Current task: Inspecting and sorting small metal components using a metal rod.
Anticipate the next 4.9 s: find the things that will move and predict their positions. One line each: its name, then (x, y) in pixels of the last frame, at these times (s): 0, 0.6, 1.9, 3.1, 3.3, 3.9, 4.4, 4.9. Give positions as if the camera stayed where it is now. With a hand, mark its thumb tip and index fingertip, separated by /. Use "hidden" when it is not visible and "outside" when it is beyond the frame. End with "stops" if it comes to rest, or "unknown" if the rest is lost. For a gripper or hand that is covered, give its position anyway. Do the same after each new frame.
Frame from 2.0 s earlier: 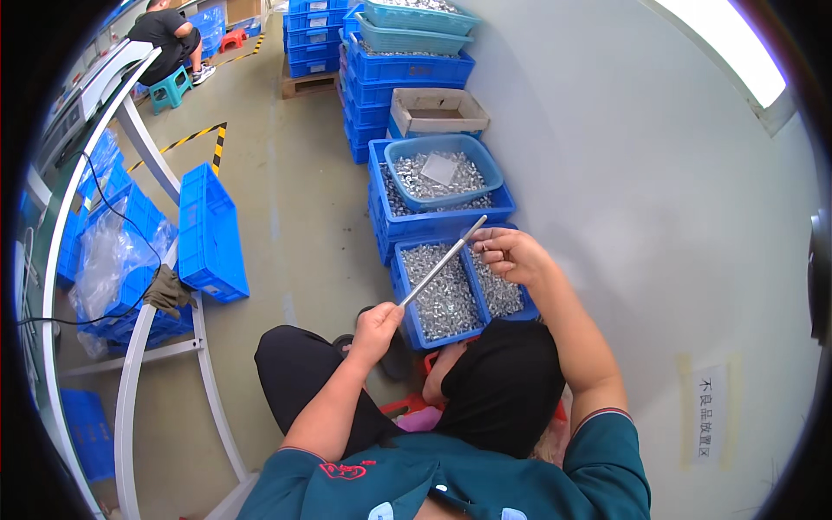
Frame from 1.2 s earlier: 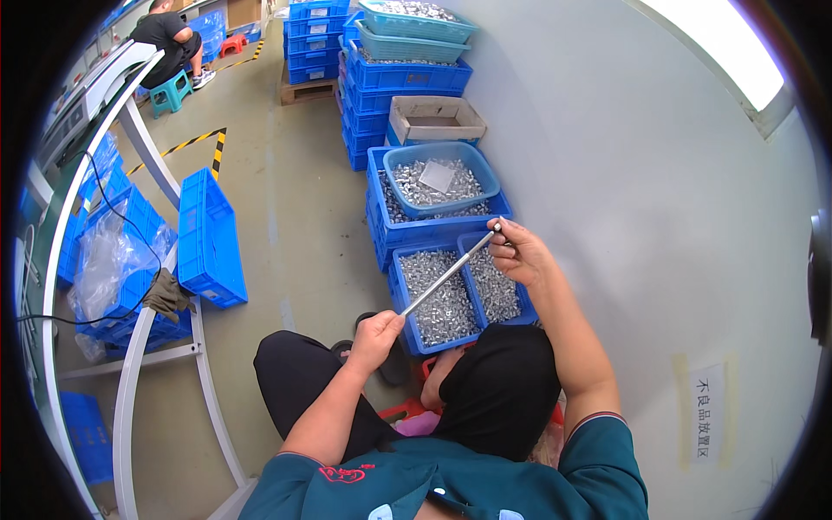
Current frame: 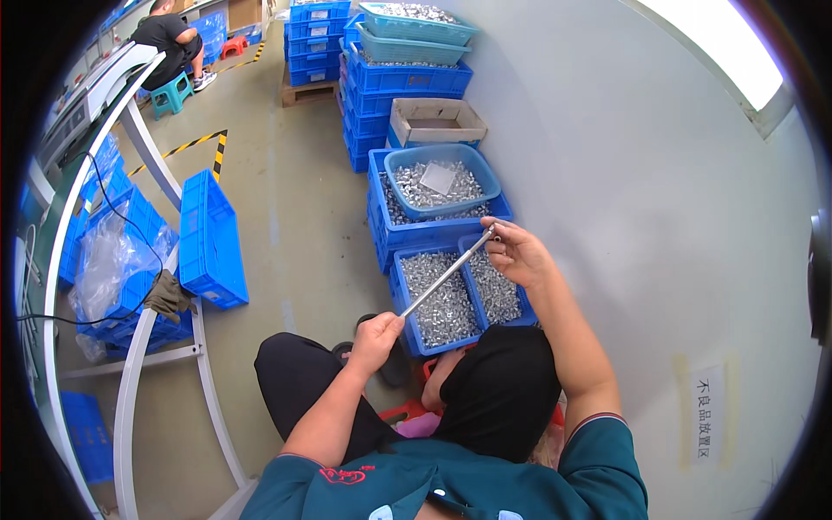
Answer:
metal rod: (447, 273) (446, 274) (439, 269) (448, 278) (443, 282) (438, 274) (430, 270) (453, 287)
handful of small metal rings: (498, 240) (493, 240) (477, 255) (497, 244) (487, 247) (501, 245) (475, 266) (507, 257)
left hand: (400, 320)/(397, 332) (400, 320)/(397, 333) (397, 318)/(393, 332) (402, 323)/(399, 335) (400, 322)/(396, 335) (399, 320)/(396, 337) (395, 318)/(393, 337) (409, 331)/(404, 349)
right hand: (498, 225)/(488, 223) (493, 229)/(478, 228) (472, 244)/(461, 248) (494, 227)/(493, 232) (480, 243)/(482, 244) (504, 229)/(496, 224) (473, 272)/(468, 263) (506, 236)/(496, 247)

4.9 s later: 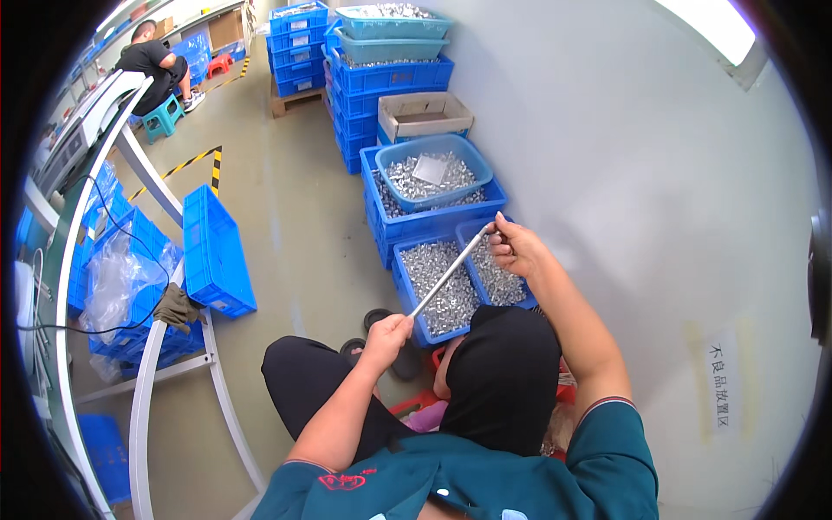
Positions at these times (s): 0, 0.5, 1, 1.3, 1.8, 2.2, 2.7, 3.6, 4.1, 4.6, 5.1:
metal rod: (450, 270) (453, 269) (447, 270) (453, 271) (460, 254) (472, 269) (421, 269) (436, 277) stops
handful of small metal rings: (501, 237) (516, 227) (497, 233) (498, 230) (447, 304) (457, 289) (467, 275) (469, 233) (475, 226) (474, 223) (468, 222)
left hand: (410, 318)/(407, 336) (408, 320)/(408, 337) (403, 322)/(401, 335) (411, 321)/(409, 339) (430, 287)/(428, 308) (441, 291)/(432, 313) (393, 309)/(396, 331) (403, 327)/(404, 344) stops
right hand: (497, 215)/(489, 228) (515, 212)/(508, 213) (496, 213)/(488, 225) (497, 213)/(485, 225) (452, 298)/(439, 299) (464, 270)/(453, 276) (469, 264)/(465, 266) (472, 224)/(462, 220) (475, 221)/(465, 214) (474, 217)/(463, 214) (480, 218)/(471, 213)

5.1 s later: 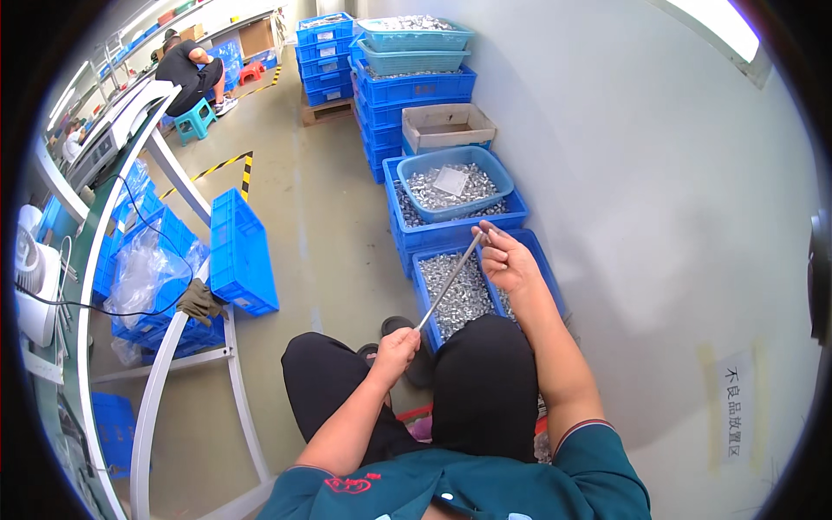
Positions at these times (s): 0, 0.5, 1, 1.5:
handful of small metal rings: (482, 234) (490, 239) (469, 245) (494, 239)
right hand: (494, 230)/(486, 225) (496, 220)/(488, 235) (470, 245)/(462, 244) (497, 236)/(495, 222)

